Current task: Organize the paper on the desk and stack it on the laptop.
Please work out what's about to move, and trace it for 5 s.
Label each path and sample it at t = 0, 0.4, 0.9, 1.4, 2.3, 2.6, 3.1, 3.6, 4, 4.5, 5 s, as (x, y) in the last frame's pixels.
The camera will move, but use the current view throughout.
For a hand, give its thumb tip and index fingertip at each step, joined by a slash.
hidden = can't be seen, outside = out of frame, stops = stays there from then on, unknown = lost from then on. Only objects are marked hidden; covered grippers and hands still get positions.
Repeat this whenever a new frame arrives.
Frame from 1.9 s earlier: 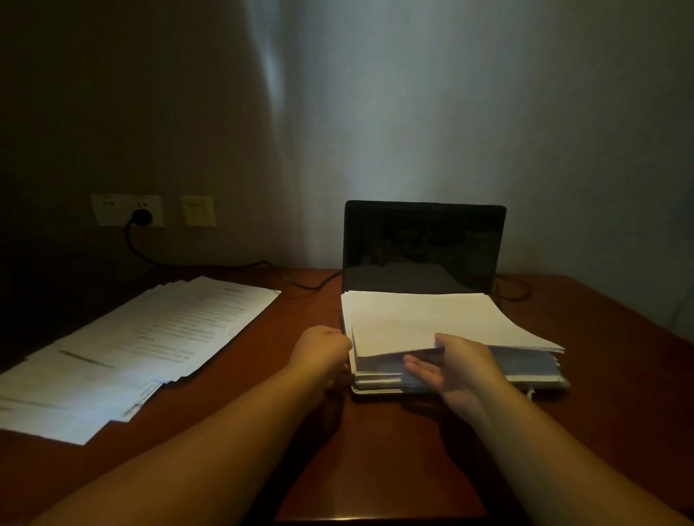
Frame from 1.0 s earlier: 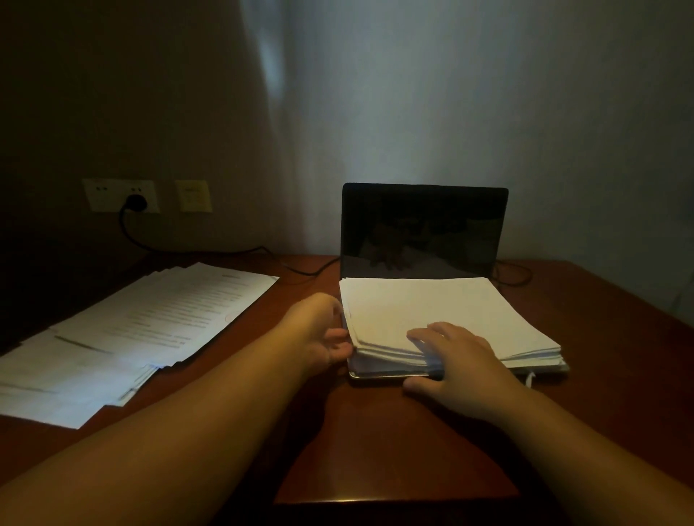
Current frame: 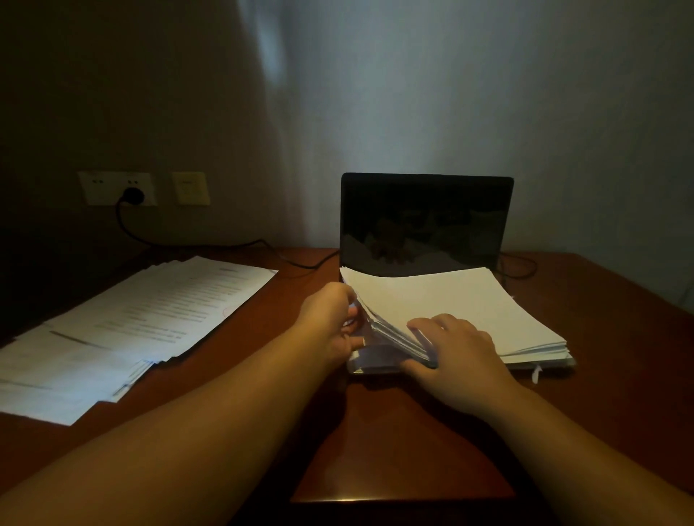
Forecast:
thick stack of white paper: (447, 310) (445, 311) (440, 319) (439, 324) (312, 328) (289, 310) (239, 238) (230, 264) (232, 269) (243, 274) (248, 268)
left hand: (358, 306)/(362, 298) (360, 303)/(361, 307) (360, 319)/(358, 319) (397, 360)/(398, 338) (242, 278)/(250, 286) (207, 246)/(222, 242) (158, 237)/(151, 231) (170, 296)/(145, 292) (150, 285)/(116, 254) (176, 287)/(144, 261) (180, 290)/(147, 269)
right hand: (395, 356)/(405, 320) (403, 352)/(404, 319) (413, 370)/(401, 327) (383, 346)/(381, 307) (349, 299)/(352, 256) (345, 274)/(331, 264) (308, 230)/(300, 206) (282, 277)/(288, 256) (288, 275)/(294, 252) (279, 289)/(290, 268) (283, 298)/(296, 276)

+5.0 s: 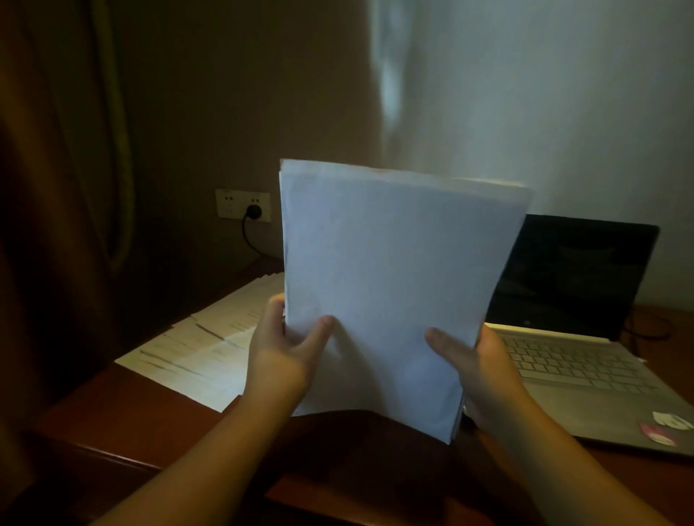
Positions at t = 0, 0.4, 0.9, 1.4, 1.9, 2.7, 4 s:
thick stack of white paper: (388, 298) (388, 296) (382, 305) (379, 295) (352, 273) (405, 347) (499, 342)
left hand: (327, 311)/(300, 287) (328, 328)/(303, 296) (333, 334)/(304, 301) (327, 326)/(310, 305) (338, 316)/(315, 312) (304, 291)/(297, 271) (440, 289)/(426, 297)
right hand: (425, 333)/(429, 311) (418, 337)/(427, 316) (419, 327)/(427, 314) (414, 331)/(428, 320) (415, 342)/(408, 328) (490, 363)/(507, 339) (601, 321)/(606, 320)

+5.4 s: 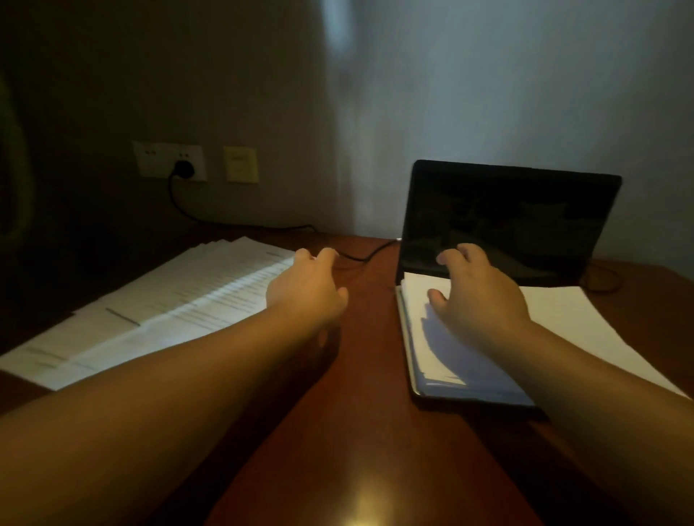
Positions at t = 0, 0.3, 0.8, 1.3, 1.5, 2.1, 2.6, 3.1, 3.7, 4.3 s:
bundle of printed pages: (211, 291) (211, 291) (211, 291) (211, 291) (227, 289) (222, 288) (215, 276) (215, 280) (213, 269) (218, 273)
left hand: (343, 280)/(331, 247) (259, 280)/(248, 252) (218, 287)/(207, 249) (220, 296)/(228, 294) (219, 298)/(229, 296) (223, 294)/(233, 293) (209, 280)/(204, 256) (222, 303)/(242, 294) (192, 272)/(198, 254) (199, 286)/(214, 272)
right hand: (429, 286)/(441, 252) (318, 281)/(325, 248) (230, 316)/(228, 254) (240, 341)/(226, 319) (241, 343)/(243, 314) (281, 283)/(279, 271) (232, 344)/(237, 313) (247, 307)/(253, 298) (229, 329)/(243, 289) (221, 338)/(230, 317)

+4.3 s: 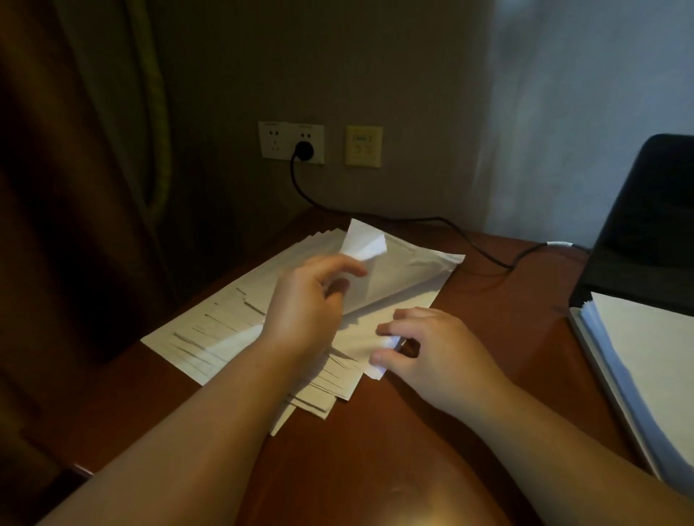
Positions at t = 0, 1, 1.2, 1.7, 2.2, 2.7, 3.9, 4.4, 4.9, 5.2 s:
bundle of printed pages: (374, 269) (369, 262) (371, 266) (382, 279) (399, 285) (439, 275) (547, 241) (633, 229) outside outside
left hand: (347, 281)/(373, 267) (328, 260)/(325, 243) (330, 270)/(342, 267) (375, 313)/(399, 289) (396, 338)/(427, 328) (370, 278)/(362, 273) (433, 293)/(406, 252) (454, 260)/(459, 221) (626, 312)/(610, 306) outside
right hand: (368, 346)/(371, 320) (366, 352)/(377, 321) (368, 350)/(374, 320) (418, 294)/(417, 285) (458, 326)/(449, 306) (505, 294)/(507, 245) (602, 307)/(610, 273) outside/(674, 274) outside outside

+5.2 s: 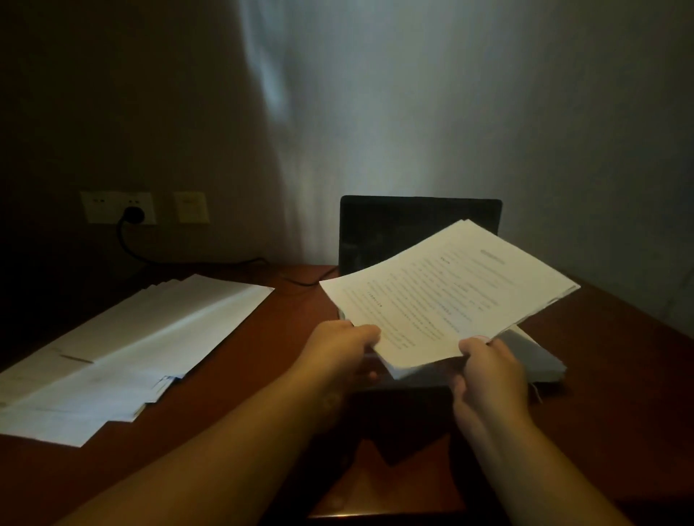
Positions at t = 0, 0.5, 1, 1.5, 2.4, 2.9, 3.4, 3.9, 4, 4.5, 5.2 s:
bundle of printed pages: (445, 293) (450, 319) (441, 327) (335, 325) stops
thin bundle of white sheets: (173, 323) (173, 323) (173, 323) (173, 323) (183, 317) (181, 315) (179, 312) (192, 317) (193, 315) (189, 311) (197, 303)
left hand: (377, 335)/(381, 329) (375, 330)/(372, 318) (367, 336)/(356, 315) (307, 312)/(299, 292) (182, 329)/(179, 324) (184, 350)/(192, 315) (147, 317)/(161, 301) (167, 328)/(182, 324) (174, 328)/(188, 327) (144, 323)/(156, 293) (150, 320)/(157, 304)
right hand: (456, 345)/(459, 330) (447, 343)/(448, 345) (452, 332)/(434, 355) (350, 296)/(343, 296) (180, 362)/(193, 334) (192, 347)/(205, 320) (198, 324)/(215, 280) (187, 358)/(196, 343) (190, 348)/(199, 344) (199, 302)/(208, 297) (169, 373)/(186, 361)

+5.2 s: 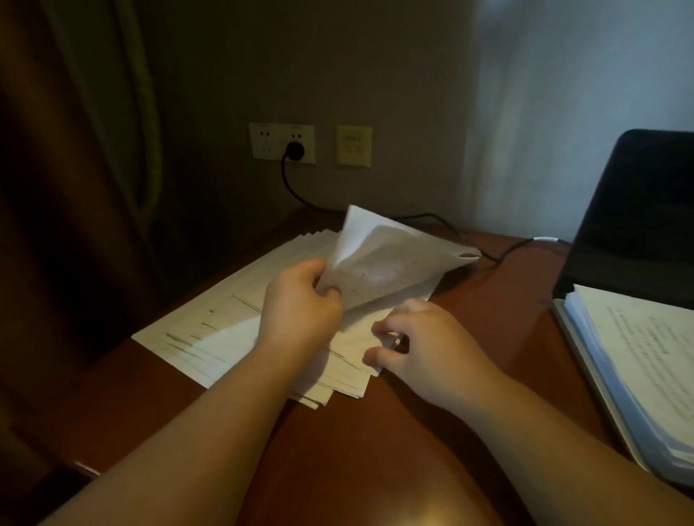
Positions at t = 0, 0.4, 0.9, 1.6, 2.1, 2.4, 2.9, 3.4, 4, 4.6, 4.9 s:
thin bundle of white sheets: (380, 262) (382, 274) (383, 262) (388, 258) (398, 276) (412, 289) (430, 301) (475, 268) (568, 164) (559, 228) (563, 245)
left hand: (339, 278)/(349, 259) (346, 282)/(356, 257) (329, 272)/(342, 252) (339, 270)/(351, 255) (357, 281)/(366, 263) (371, 298)/(390, 285) (404, 327)/(412, 322) (364, 255)/(340, 235) (440, 226)/(402, 183) (440, 251)/(410, 214) (431, 277)/(423, 263)
right hand: (357, 350)/(369, 336) (381, 313)/(382, 310) (421, 271)/(435, 259) (378, 322)/(383, 316) (419, 294)/(431, 275) (448, 306)/(448, 279) (472, 324)/(466, 288) (537, 270)/(547, 224) (629, 232)/(678, 173) (627, 268)/(645, 226) (615, 292)/(617, 270)

